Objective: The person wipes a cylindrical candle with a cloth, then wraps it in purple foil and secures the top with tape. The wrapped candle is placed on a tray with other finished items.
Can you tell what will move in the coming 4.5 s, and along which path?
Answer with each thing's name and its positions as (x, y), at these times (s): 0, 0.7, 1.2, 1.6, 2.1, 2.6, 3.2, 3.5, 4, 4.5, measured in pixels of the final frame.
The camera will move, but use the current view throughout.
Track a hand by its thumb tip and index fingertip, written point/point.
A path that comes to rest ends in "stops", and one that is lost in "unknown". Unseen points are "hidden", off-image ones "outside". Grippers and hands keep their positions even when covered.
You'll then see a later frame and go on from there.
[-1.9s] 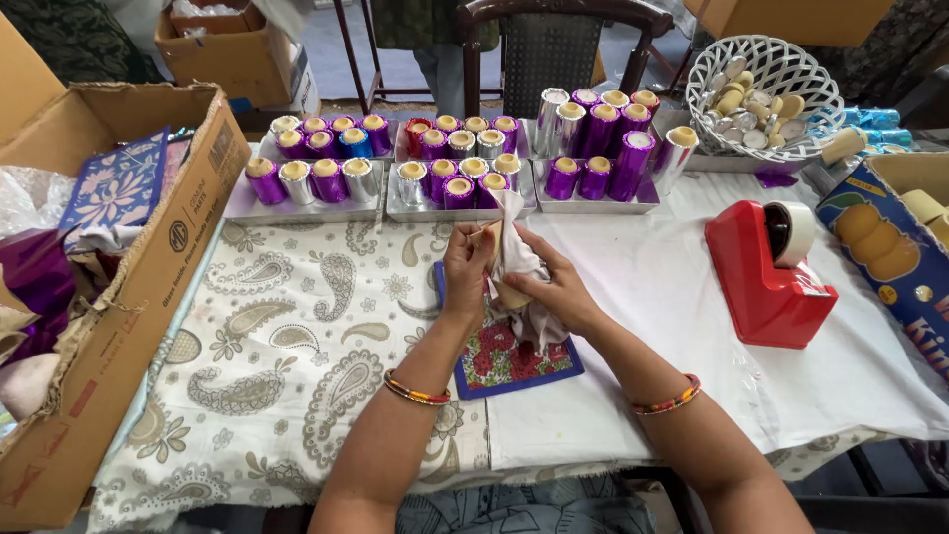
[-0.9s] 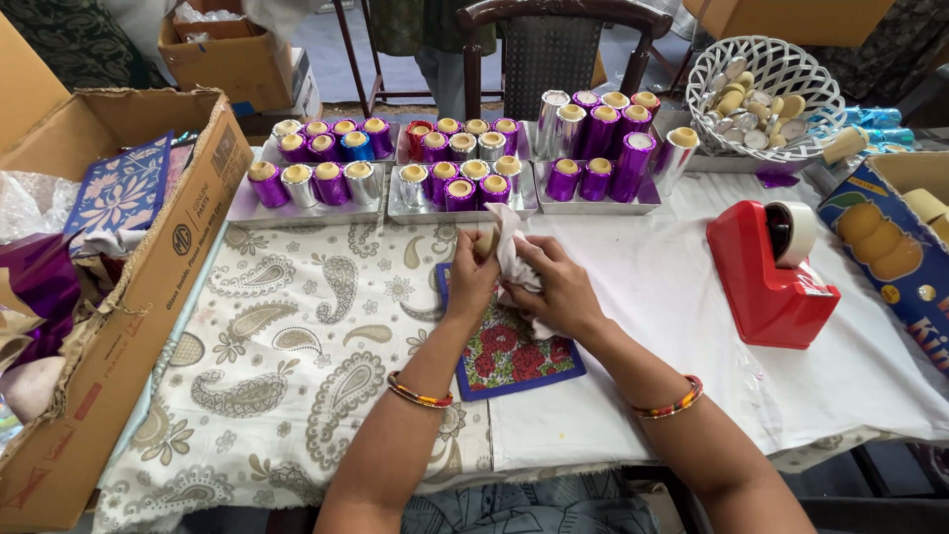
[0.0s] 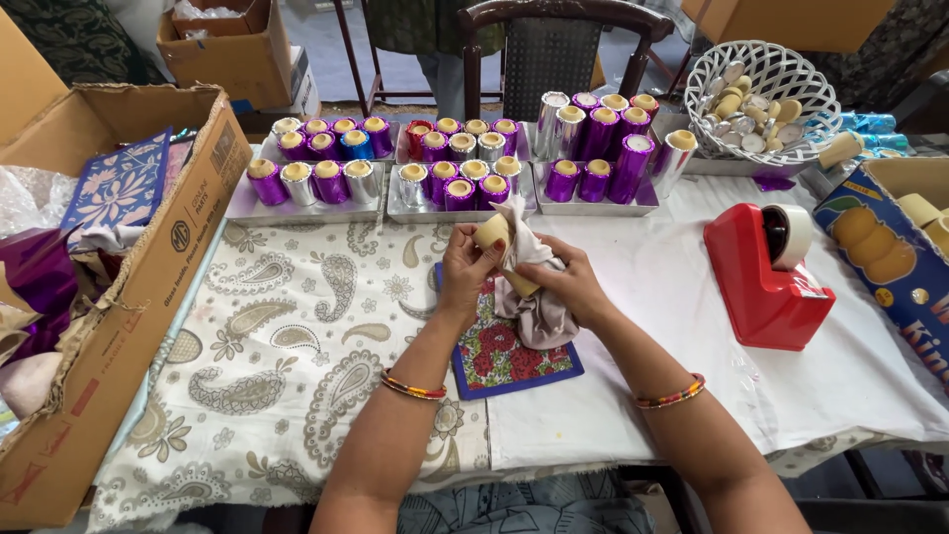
pale pink wiping cloth: (537, 285) (536, 286) (530, 278) (535, 289) (535, 286) (518, 270) (521, 274) (522, 277) (526, 277) (528, 285)
right hand: (519, 272)/(520, 237) (528, 264)/(525, 238) (514, 273)/(520, 231) (524, 263)/(520, 238) (521, 263)/(521, 236) (505, 290)/(505, 224) (507, 293)/(505, 224) (509, 295)/(506, 226) (506, 283)/(515, 218) (509, 279)/(515, 226)

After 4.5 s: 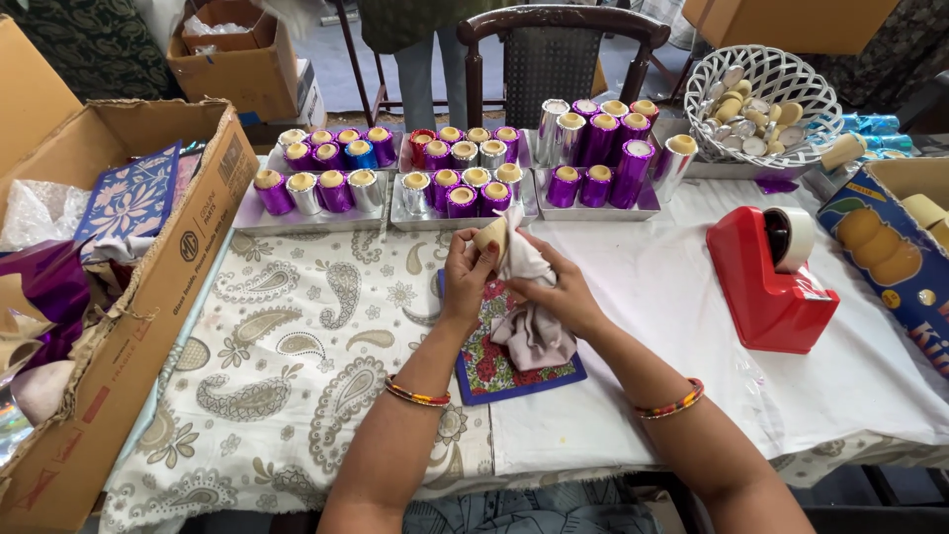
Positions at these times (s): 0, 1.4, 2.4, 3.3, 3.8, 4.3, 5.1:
cream cylindrical candle: (500, 251) (499, 251) (513, 269) (498, 256) (505, 280) stops
pale pink wiping cloth: (531, 294) (528, 286) (541, 258) (562, 246) (532, 269) (580, 257) (534, 265)
left hand: (491, 244)/(485, 235) (504, 252)/(487, 232) (538, 283)/(518, 243) (481, 244)/(472, 250) (508, 263)/(501, 258) (497, 249)/(489, 254) (516, 264)/(499, 257)
right hand: (511, 289)/(517, 235) (511, 287)/(515, 230) (523, 266)/(534, 242) (534, 263)/(560, 234) (521, 311)/(521, 263) (541, 280)/(549, 247) (523, 282)/(567, 197)

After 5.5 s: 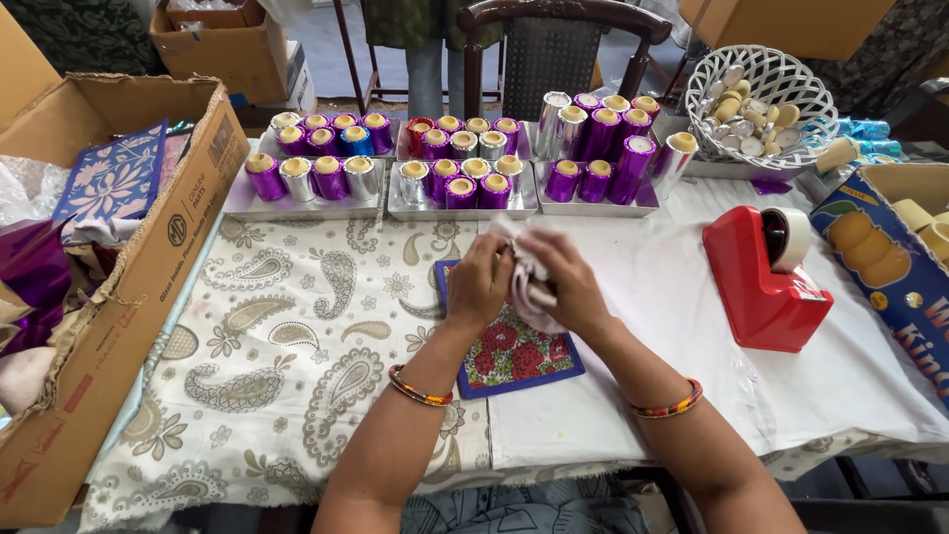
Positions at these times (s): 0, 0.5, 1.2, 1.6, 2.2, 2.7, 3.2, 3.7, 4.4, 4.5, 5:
left hand: (507, 248)/(502, 248) (519, 269)/(512, 261) (515, 256)/(509, 257) (522, 268)/(516, 263) (508, 252)/(497, 256) (517, 263)/(502, 260) (496, 247)/(492, 257) (504, 246)/(495, 258) (526, 261)/(511, 216) (518, 255)/(502, 218) (513, 249)/(500, 213)
right hand: (521, 286)/(521, 239) (521, 315)/(515, 261) (528, 318)/(519, 266) (531, 322)/(519, 271) (519, 311)/(520, 254) (525, 321)/(517, 268) (514, 310)/(515, 253) (514, 309)/(511, 253) (525, 311)/(512, 258) (526, 308)/(511, 256) (524, 311)/(522, 256)

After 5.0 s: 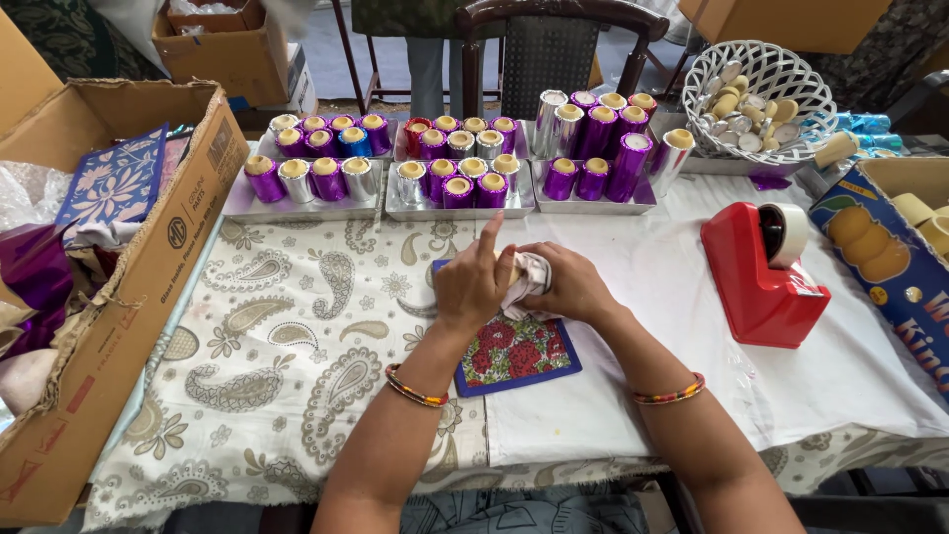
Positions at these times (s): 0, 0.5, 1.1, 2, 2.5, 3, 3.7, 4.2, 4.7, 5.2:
cream cylindrical candle: (512, 273) (516, 269) (508, 272) (515, 253) (518, 257) (500, 251) (509, 255) (517, 245) (538, 243) (526, 234)
pale pink wiping cloth: (529, 279) (534, 284) (530, 280) (561, 245) (568, 240) (548, 267) (559, 246) (574, 243) (590, 238) (581, 243)
left hand: (511, 245)/(498, 209) (527, 258)/(520, 216) (495, 241)/(493, 225) (528, 258)/(511, 230) (533, 254)/(513, 238) (473, 230)/(492, 243) (509, 237)/(493, 223) (529, 248)/(488, 214) (539, 269)/(533, 235) (520, 244)/(503, 221)
right hand: (523, 306)/(520, 251) (523, 314)/(515, 262) (529, 309)/(520, 254) (557, 246)/(550, 223) (554, 239)/(555, 224) (529, 266)/(539, 242) (546, 241)/(553, 226) (560, 233)/(568, 223) (584, 224)/(587, 213) (570, 227)/(581, 218)

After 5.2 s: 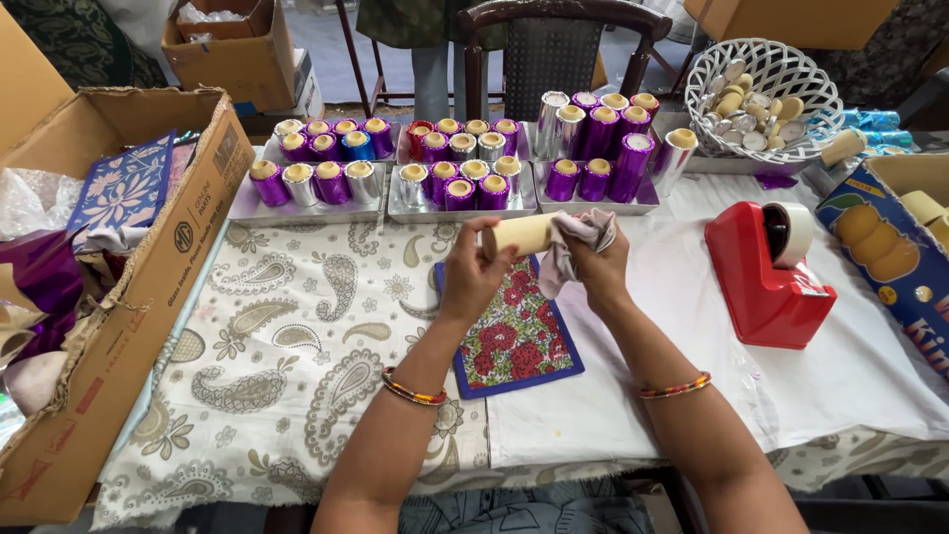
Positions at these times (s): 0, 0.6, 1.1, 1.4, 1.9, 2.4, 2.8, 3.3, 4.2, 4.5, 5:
cream cylindrical candle: (520, 236) (512, 258) (506, 244) (526, 257) (518, 256) (512, 271) (514, 272) (519, 269) (522, 277) (520, 271) (511, 260)
pale pink wiping cloth: (575, 243) (558, 253) (529, 263) (554, 255) (547, 262) (550, 261) (556, 256) (552, 255) (557, 254) (546, 252) (546, 256)
left hand: (514, 246)/(498, 224) (530, 280)/(512, 240) (504, 241)/(492, 217) (519, 253)/(523, 222) (517, 248)/(505, 209) (519, 263)/(488, 236) (526, 269)/(493, 238) (529, 268)/(499, 238) (528, 266)/(504, 248) (523, 256)/(499, 244) (501, 245)/(484, 234)
right hand: (564, 228)/(575, 218) (543, 249)/(554, 228) (513, 268)/(528, 214) (555, 232)/(554, 214) (537, 247)/(534, 230) (533, 257)/(534, 232) (548, 246)/(551, 223) (545, 250)/(553, 220) (547, 241)/(542, 234) (530, 252)/(538, 221) (516, 271)/(530, 237)

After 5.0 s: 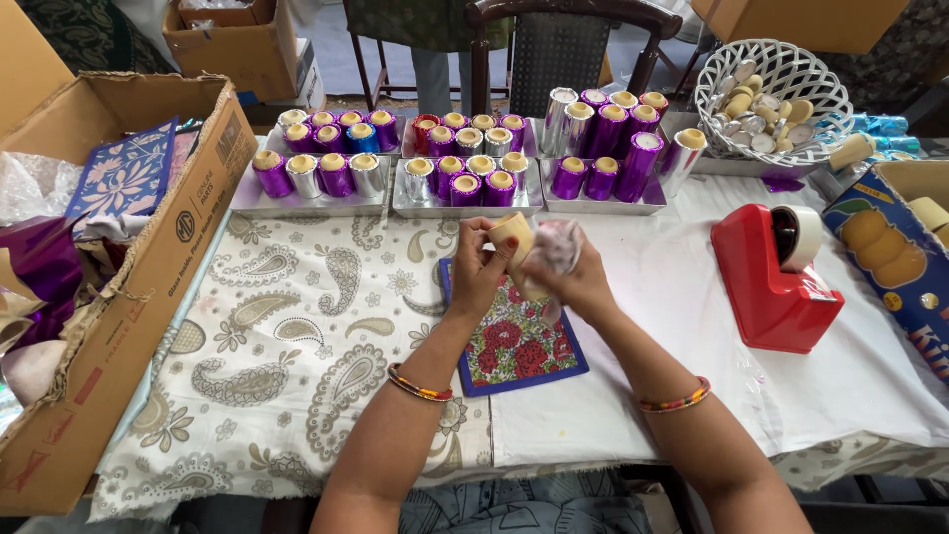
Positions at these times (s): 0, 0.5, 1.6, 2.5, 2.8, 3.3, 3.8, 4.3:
cream cylindrical candle: (520, 255) (510, 254) (502, 250) (498, 254) (512, 262) stops
pale pink wiping cloth: (556, 252) (546, 255) (526, 269) (532, 269) (551, 258) (559, 247) (542, 260) (551, 248)
left hand: (511, 240)/(495, 228) (504, 240)/(486, 231) (496, 234)/(486, 219) (497, 230)/(485, 209) (500, 233)/(505, 223) (512, 239)/(514, 232) stops
right hand: (525, 267)/(541, 233) (515, 275)/(539, 225) (500, 290)/(521, 235) (508, 275)/(517, 246) (528, 251)/(539, 227) (524, 258)/(565, 208) (505, 284)/(547, 214) (516, 266)/(541, 220)

